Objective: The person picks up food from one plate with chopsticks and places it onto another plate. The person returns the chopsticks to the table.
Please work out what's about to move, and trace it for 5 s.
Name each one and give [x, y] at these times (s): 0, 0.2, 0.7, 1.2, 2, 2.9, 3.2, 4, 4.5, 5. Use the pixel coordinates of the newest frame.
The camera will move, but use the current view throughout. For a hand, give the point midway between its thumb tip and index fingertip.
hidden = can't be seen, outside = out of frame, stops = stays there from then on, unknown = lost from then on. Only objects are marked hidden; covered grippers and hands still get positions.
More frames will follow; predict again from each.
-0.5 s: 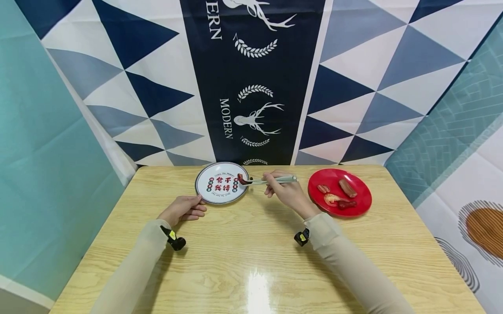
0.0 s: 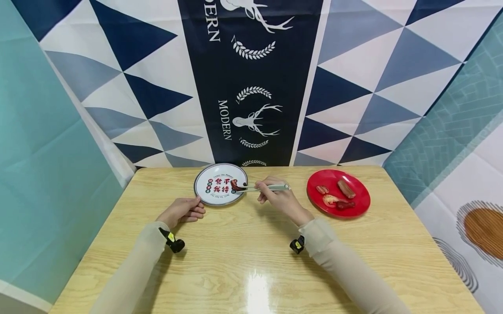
pale green chopsticks: [262, 188] [261, 189] [260, 191] [256, 192] [255, 191] [262, 193] [274, 190] [313, 189] [346, 195] [357, 199]
right hand: [264, 187] [263, 188] [262, 188] [258, 189] [257, 188] [262, 192] [278, 188] [317, 184] [347, 189] [359, 192]

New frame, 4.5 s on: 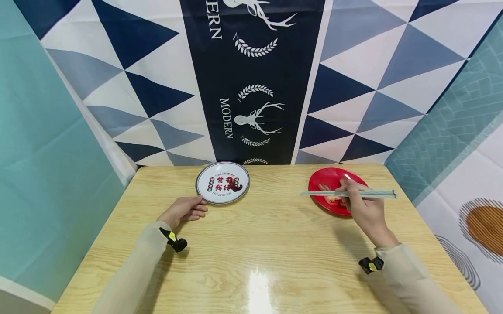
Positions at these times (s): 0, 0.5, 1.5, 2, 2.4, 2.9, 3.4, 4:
pale green chopsticks: [349, 194] [360, 198] [382, 199] [392, 198] [395, 198] [397, 198] [397, 197] [388, 195]
right hand: [349, 187] [362, 190] [384, 192] [395, 193] [397, 192] [398, 193] [398, 194] [387, 193]

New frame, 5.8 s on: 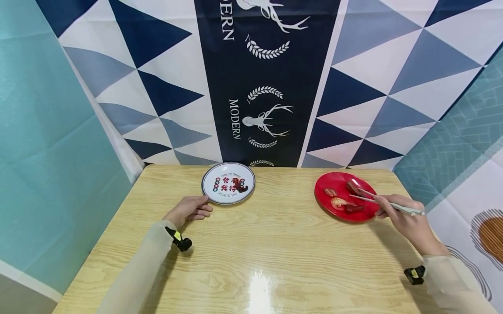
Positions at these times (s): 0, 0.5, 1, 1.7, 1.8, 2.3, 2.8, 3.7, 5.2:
pale green chopsticks: [387, 202] [387, 200] [389, 200] [388, 201] [387, 201] [389, 203] [391, 202] [397, 201] [401, 204]
right hand: [385, 201] [391, 200] [391, 195] [391, 197] [391, 198] [391, 197] [395, 196] [399, 195] [404, 198]

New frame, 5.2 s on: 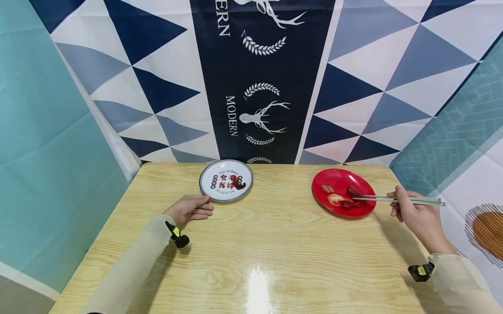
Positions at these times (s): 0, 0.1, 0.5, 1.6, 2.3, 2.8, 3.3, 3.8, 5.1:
pale green chopsticks: [397, 200] [397, 199] [396, 195] [400, 188] [401, 187] [397, 185] [396, 183] [392, 183] [386, 182]
brown meat slice: [356, 194] [356, 194] [354, 194] [355, 193] [357, 190] [351, 188] [350, 186] [345, 186] [339, 184]
right hand: [400, 194] [400, 193] [399, 190] [404, 180] [404, 179] [398, 178] [398, 175] [395, 175] [390, 174]

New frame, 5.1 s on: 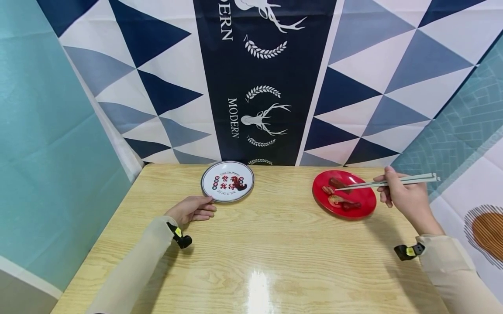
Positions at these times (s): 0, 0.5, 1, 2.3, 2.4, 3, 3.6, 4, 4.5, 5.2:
pale green chopsticks: [385, 183] [381, 181] [367, 175] [352, 170] [351, 170] [345, 169] [339, 169] [332, 169] [324, 170] [316, 173]
brown meat slice: [340, 185] [335, 183] [322, 179] [308, 175] [307, 176] [302, 175] [296, 175] [290, 174] [284, 175] [279, 179]
right hand: [389, 175] [385, 173] [368, 166] [353, 163] [352, 163] [347, 161] [341, 161] [335, 161] [326, 163] [318, 166]

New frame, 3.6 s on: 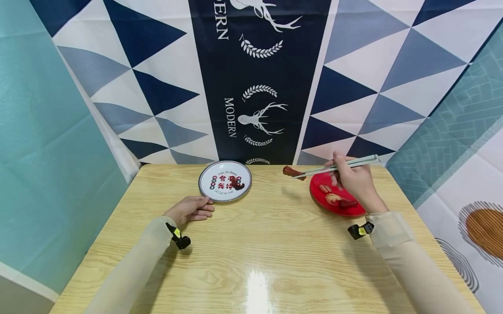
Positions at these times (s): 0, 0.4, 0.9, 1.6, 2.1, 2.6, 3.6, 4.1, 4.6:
pale green chopsticks: [336, 167] [329, 168] [320, 169] [313, 171] [307, 172] [298, 175] [279, 179] [273, 180] [266, 184]
brown meat slice: [293, 174] [287, 173] [281, 174] [276, 178] [270, 178] [264, 181] [249, 186] [243, 186] [239, 187]
right hand: [338, 160] [331, 159] [323, 161] [314, 164] [309, 166] [301, 168] [284, 172] [278, 174] [269, 180]

